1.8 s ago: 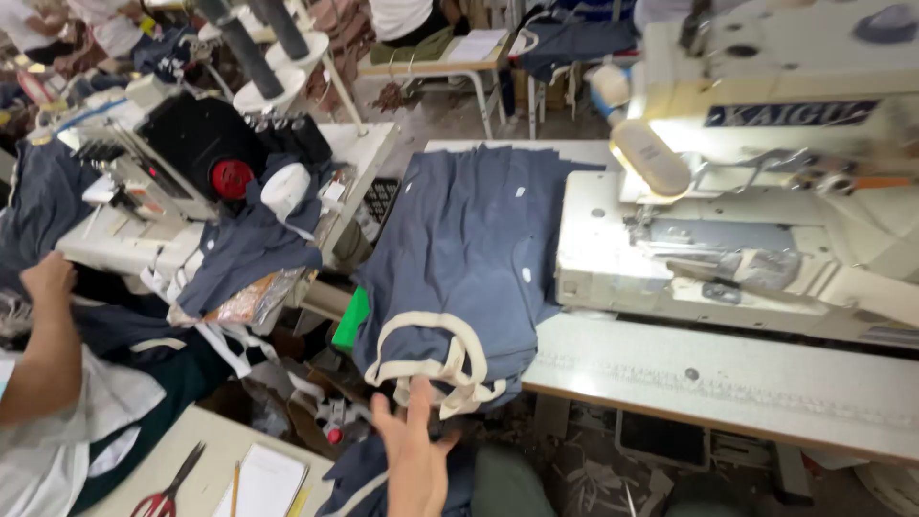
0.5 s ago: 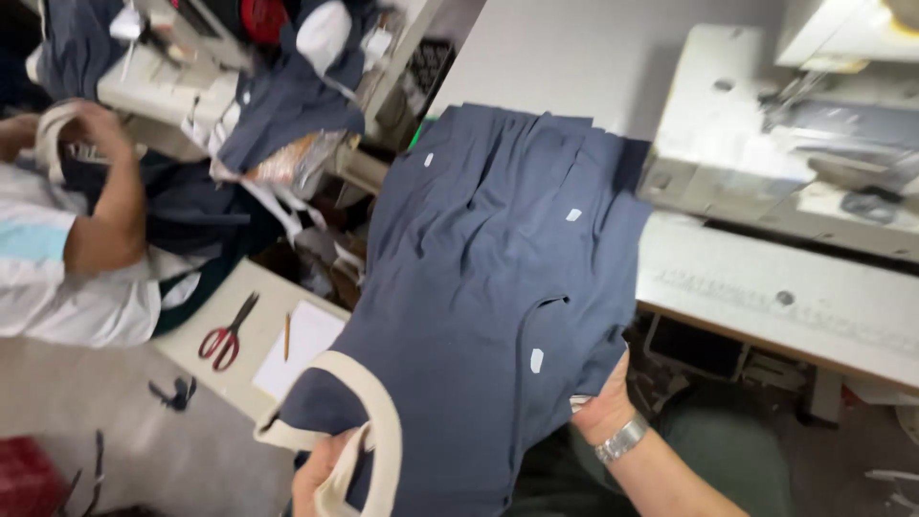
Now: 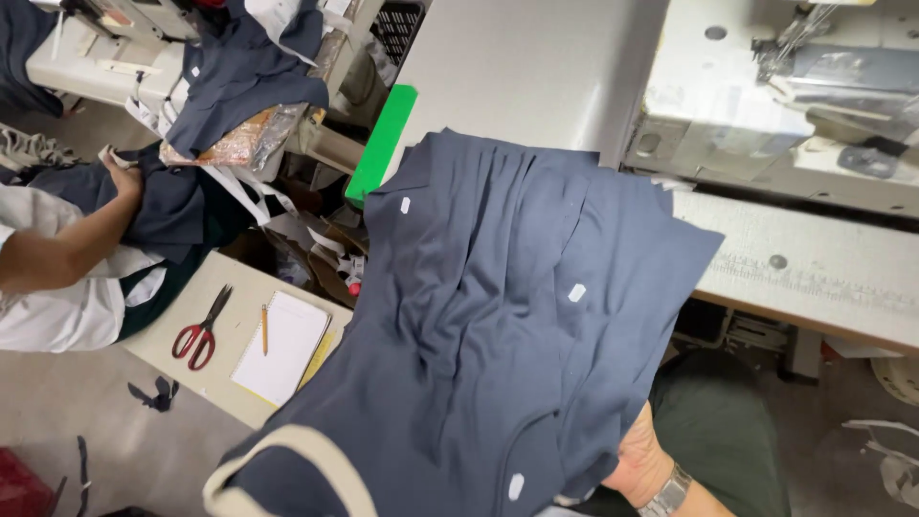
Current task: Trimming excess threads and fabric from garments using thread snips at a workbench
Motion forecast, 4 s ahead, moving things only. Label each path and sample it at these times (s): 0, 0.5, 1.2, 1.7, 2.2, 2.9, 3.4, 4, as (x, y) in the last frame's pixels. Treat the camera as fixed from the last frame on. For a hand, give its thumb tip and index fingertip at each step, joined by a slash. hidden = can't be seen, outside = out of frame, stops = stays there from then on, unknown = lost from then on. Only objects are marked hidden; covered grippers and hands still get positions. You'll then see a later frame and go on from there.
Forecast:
stack of blue shirts with cream collars: (442, 317) (421, 377) stops
dark metal scissors: hidden hidden (627, 419) (584, 398) (483, 373) (490, 443) (482, 423) (458, 426)
blue shirt with cream collar: (432, 328) (407, 395) (419, 428) (415, 445) (415, 413) (418, 397) (421, 403) (424, 402)

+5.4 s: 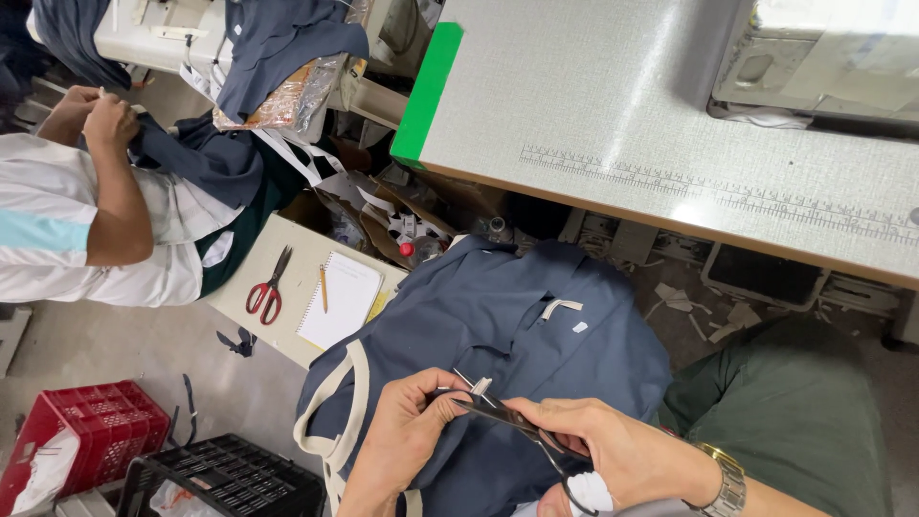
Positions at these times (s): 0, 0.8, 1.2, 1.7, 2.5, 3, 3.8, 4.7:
dark metal scissors: (517, 419) (526, 429) (530, 426) (533, 428) (595, 368) (614, 455) (534, 353) (629, 342)
blue shirt with cream collar: (488, 381) (495, 381) (497, 379) (499, 378) (480, 395) (484, 399) (456, 397) (486, 379)
left hand: (471, 393)/(474, 397) (484, 415)/(485, 420) (479, 413)/(481, 406) (493, 419)/(492, 416) (404, 485)/(425, 429) (321, 398)/(313, 406) (558, 496)/(562, 490) (572, 393)/(569, 394)
right hand: (536, 507)/(499, 402) outside/(498, 418) outside/(506, 424) (557, 511)/(509, 427) (605, 435)/(584, 403) (614, 464)/(607, 470) (519, 405)/(526, 376) (595, 388)/(612, 373)

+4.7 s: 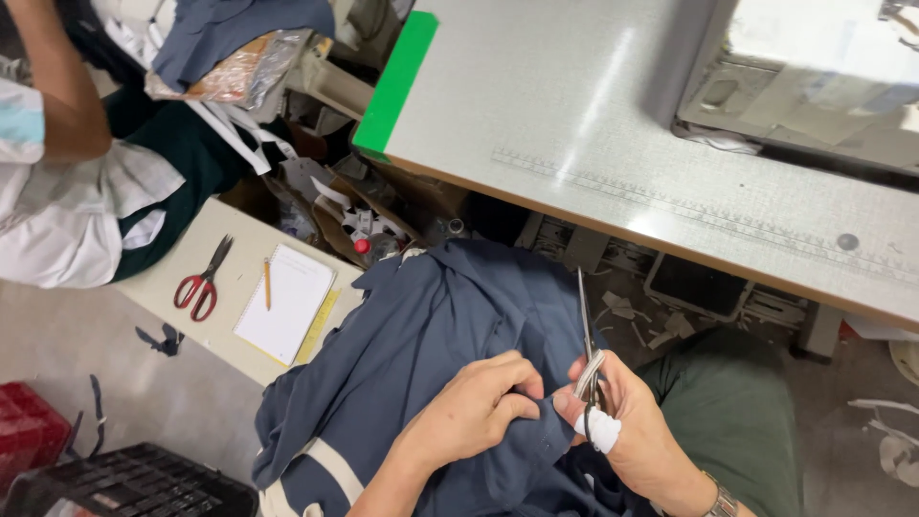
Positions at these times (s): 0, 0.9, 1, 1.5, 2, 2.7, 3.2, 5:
dark metal scissors: (589, 352) (642, 385) (650, 429) (607, 432) (607, 430) (619, 431) (597, 429) hidden
blue shirt with cream collar: (445, 388) (447, 384) (449, 384) (455, 381) (462, 381) (465, 379) (470, 379) hidden
left hand: (534, 403)/(531, 404) (543, 409)/(542, 408) (538, 409)/(541, 402) (557, 417)/(564, 412) (556, 415)/(566, 415) (550, 406)/(557, 405) (557, 410)/(559, 424) (280, 338)/(240, 273)
right hand: (556, 398)/(571, 382) (652, 475)/(631, 358) (689, 508)/(633, 405) outside/(584, 410) outside/(578, 417) outside/(589, 402) outside/(576, 411) unknown

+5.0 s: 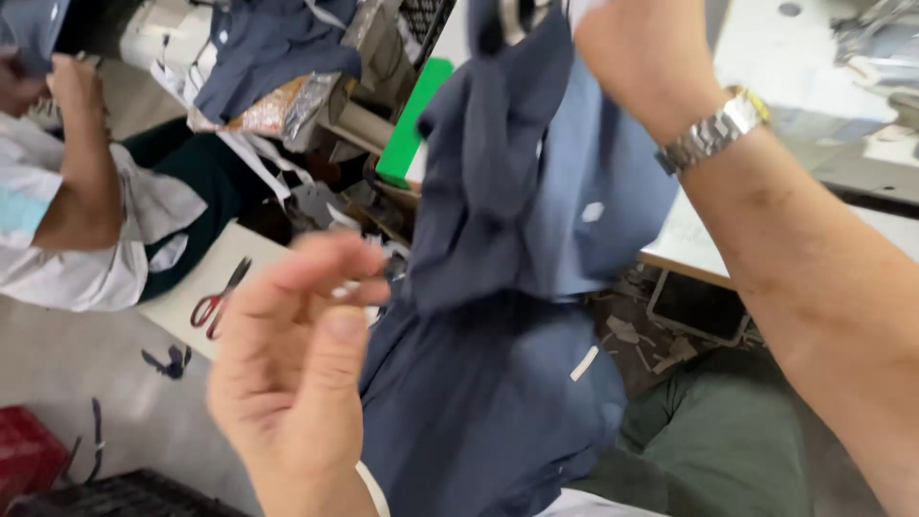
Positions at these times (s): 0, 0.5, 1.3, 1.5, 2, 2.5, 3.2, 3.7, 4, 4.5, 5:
dark metal scissors: hidden (583, 144) (561, 358) (536, 362) (584, 402) (559, 440) (580, 416) (552, 421) (549, 410) (554, 418) (559, 430)
blue shirt with cream collar: hidden (550, 180) (579, 160) stops
blue shirt with cream collar: (481, 409) (481, 409) (459, 402) (461, 400) (473, 398) (476, 390) (482, 380) (477, 374) (476, 373) (483, 371) (492, 374)
left hand: (346, 316)/(314, 263) outside (341, 420)/(327, 403) (420, 417)/(439, 405) (473, 371)/(470, 371) (484, 398)/(487, 391) (493, 382)/(497, 387) (514, 404)/(513, 407) (519, 415)/(520, 413) (527, 424)/(527, 424) (525, 433)/(523, 434)

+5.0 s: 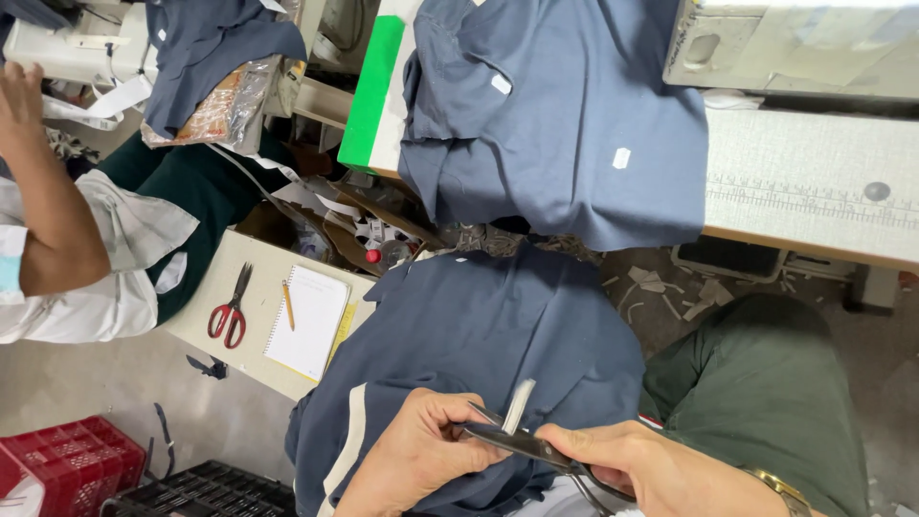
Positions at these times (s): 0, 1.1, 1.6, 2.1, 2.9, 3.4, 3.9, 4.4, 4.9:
dark metal scissors: (543, 448) (540, 441) (548, 449) (553, 452) (635, 376) (611, 388) (517, 366) (506, 336) (476, 319)
blue shirt with cream collar: (471, 385) (475, 387) (476, 388) (479, 387) (477, 413) (449, 414) (417, 427) (440, 399) (417, 421)
left hand: (512, 447)/(509, 449) (500, 421)/(498, 427) (502, 431)/(489, 442) (506, 435)/(486, 446) (345, 481)/(350, 478) outside (429, 495)/(443, 473) (424, 387)/(421, 391) (394, 500)/(413, 479)
right hand: (564, 514)/(543, 492) outside/(517, 418) (555, 449)/(516, 454) (564, 498)/(509, 467) (609, 438)/(612, 390) (611, 465)/(594, 406) (515, 436)/(513, 405) (500, 386)/(500, 365) (462, 383)/(464, 346)

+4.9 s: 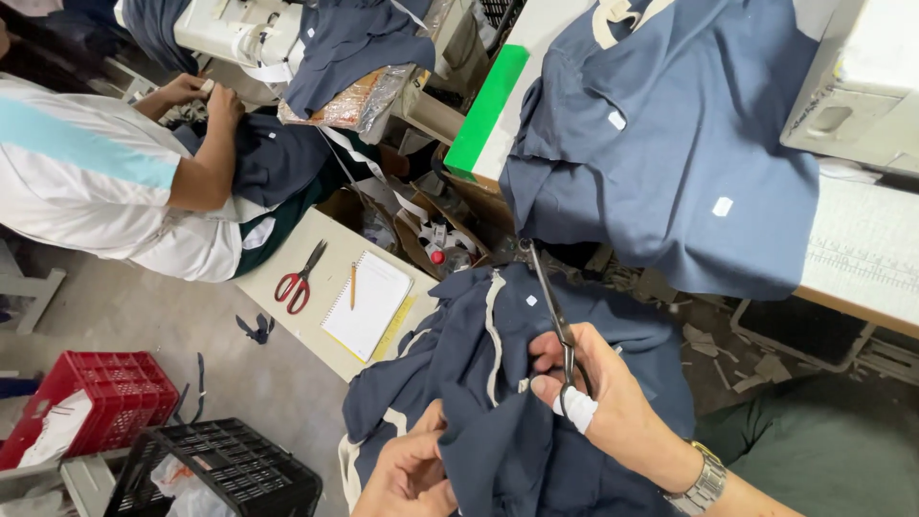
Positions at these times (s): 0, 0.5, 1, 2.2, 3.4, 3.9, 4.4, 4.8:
dark metal scissors: (561, 327) (555, 368) (605, 407) (641, 459) (673, 428) (636, 448) (620, 443) (629, 449)
blue shirt with cream collar: (488, 409) (492, 414) (502, 413) (513, 402) (526, 401) (529, 401) stops
left hand: (473, 467)/(486, 456) (520, 409)/(505, 370) (556, 419)/(552, 414) (572, 430)/(578, 429) (568, 441)/(566, 408) (560, 425)/(570, 417) (586, 430)/(598, 427) (581, 430)/(596, 428)
right hand: (539, 383)/(544, 351) (544, 420)/(551, 399) (595, 458)/(598, 435) outside/(618, 442) outside/(648, 412) outside/(617, 416) outside/(622, 418) outside/(595, 436)

